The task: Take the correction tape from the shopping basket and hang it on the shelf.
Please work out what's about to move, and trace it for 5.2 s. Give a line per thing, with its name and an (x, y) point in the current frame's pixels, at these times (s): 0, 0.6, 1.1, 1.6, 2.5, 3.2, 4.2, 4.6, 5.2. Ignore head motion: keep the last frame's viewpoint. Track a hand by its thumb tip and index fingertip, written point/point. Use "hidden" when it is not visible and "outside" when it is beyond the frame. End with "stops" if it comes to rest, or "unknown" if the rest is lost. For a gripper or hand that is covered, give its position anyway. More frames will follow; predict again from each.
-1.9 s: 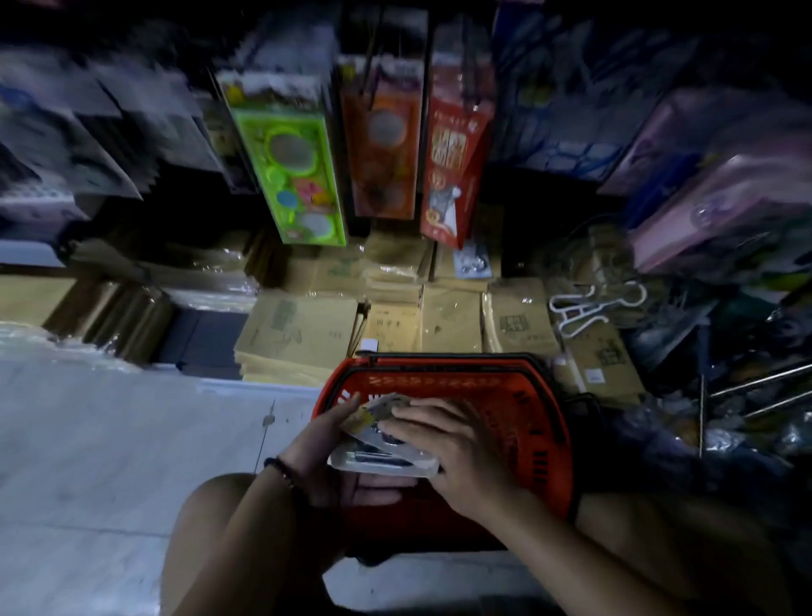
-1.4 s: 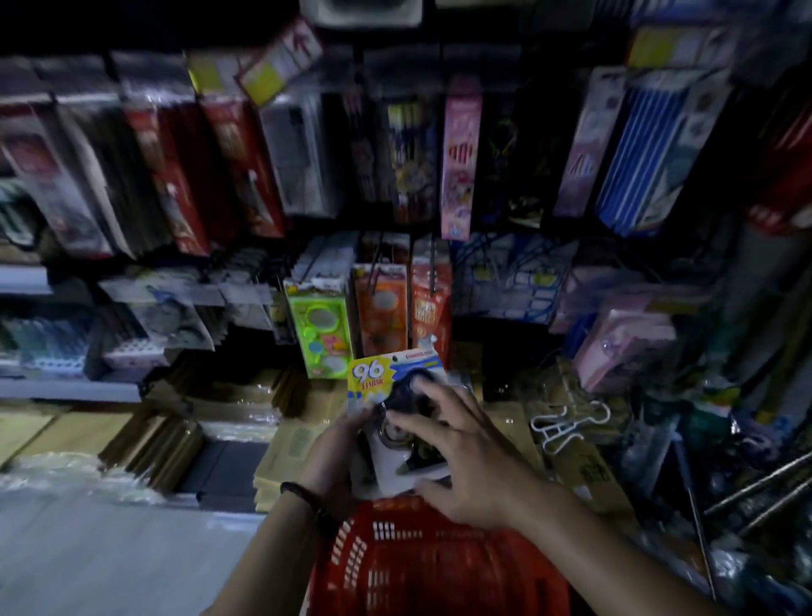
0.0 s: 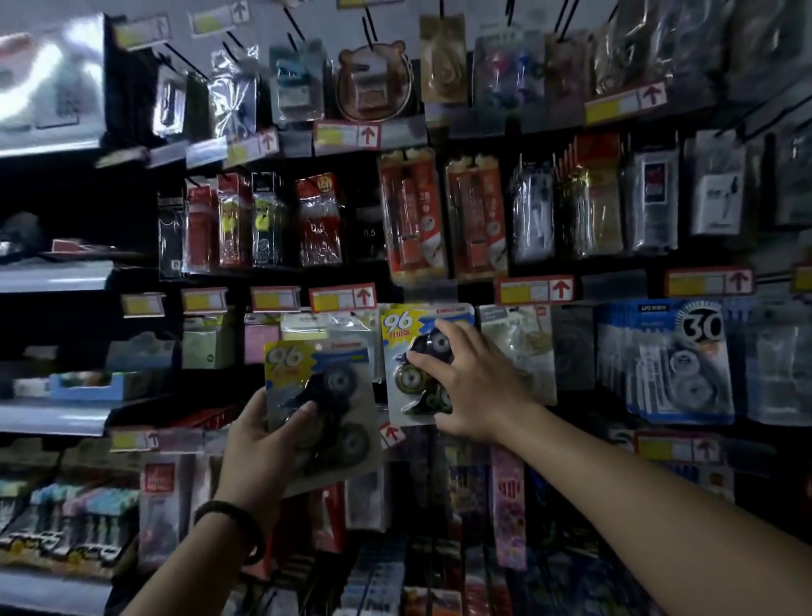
correction tape multipack with yellow 96 label: (429, 365) (426, 357) (433, 338) (433, 338) hidden hidden hidden hidden hidden
correction tape multipack with yellow 96 label: (324, 413) (353, 415) (372, 411) (423, 390) (433, 357) (432, 348) stops
left hand: (312, 405)/(307, 384) (339, 411)/(335, 387) (359, 405)/(353, 390) (403, 401)/(386, 385) (398, 428)/(393, 418) (403, 495)/(399, 489) outside unknown
right hand: (437, 423)/(416, 351) (428, 408)/(413, 340) (417, 406)/(418, 348) (424, 445)/(420, 357) (436, 409)/(427, 333) (447, 446)/(446, 396) outside unknown

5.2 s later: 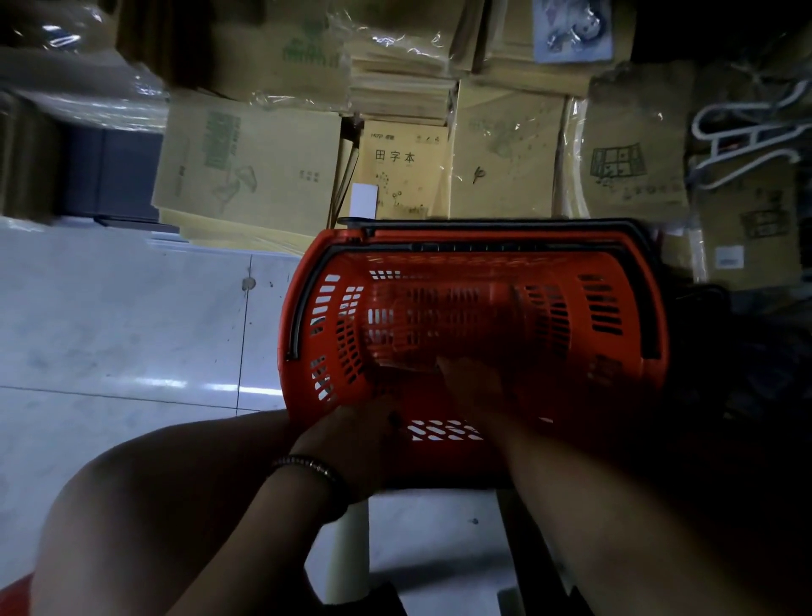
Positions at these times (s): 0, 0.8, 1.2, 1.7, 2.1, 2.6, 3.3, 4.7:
correction tape multipack with yellow 96 label: (438, 333) (407, 475) hidden hidden hidden hidden hidden hidden
left hand: (398, 434)/(400, 416) (358, 394)/(378, 363) unknown
right hand: (447, 370)/(440, 362) (521, 443)/(498, 387) unknown

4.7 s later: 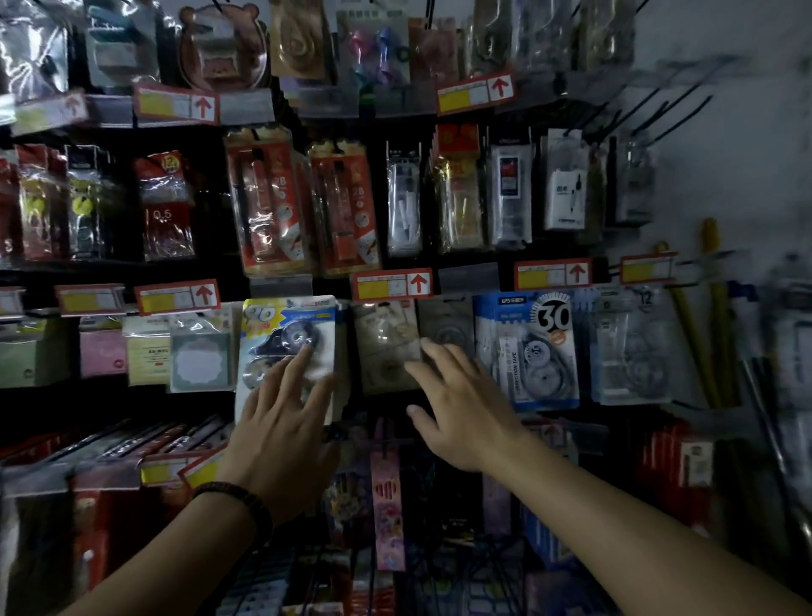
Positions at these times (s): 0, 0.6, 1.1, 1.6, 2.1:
left hand: (342, 448)/(335, 381) (469, 449)/(465, 394) (482, 441)/(476, 390) (530, 441)/(519, 396) (514, 452)/(509, 416)
right hand: (410, 404)/(413, 360) (501, 395)/(519, 347) (550, 390)/(555, 363) (581, 384)/(614, 338) (587, 408)/(589, 363)

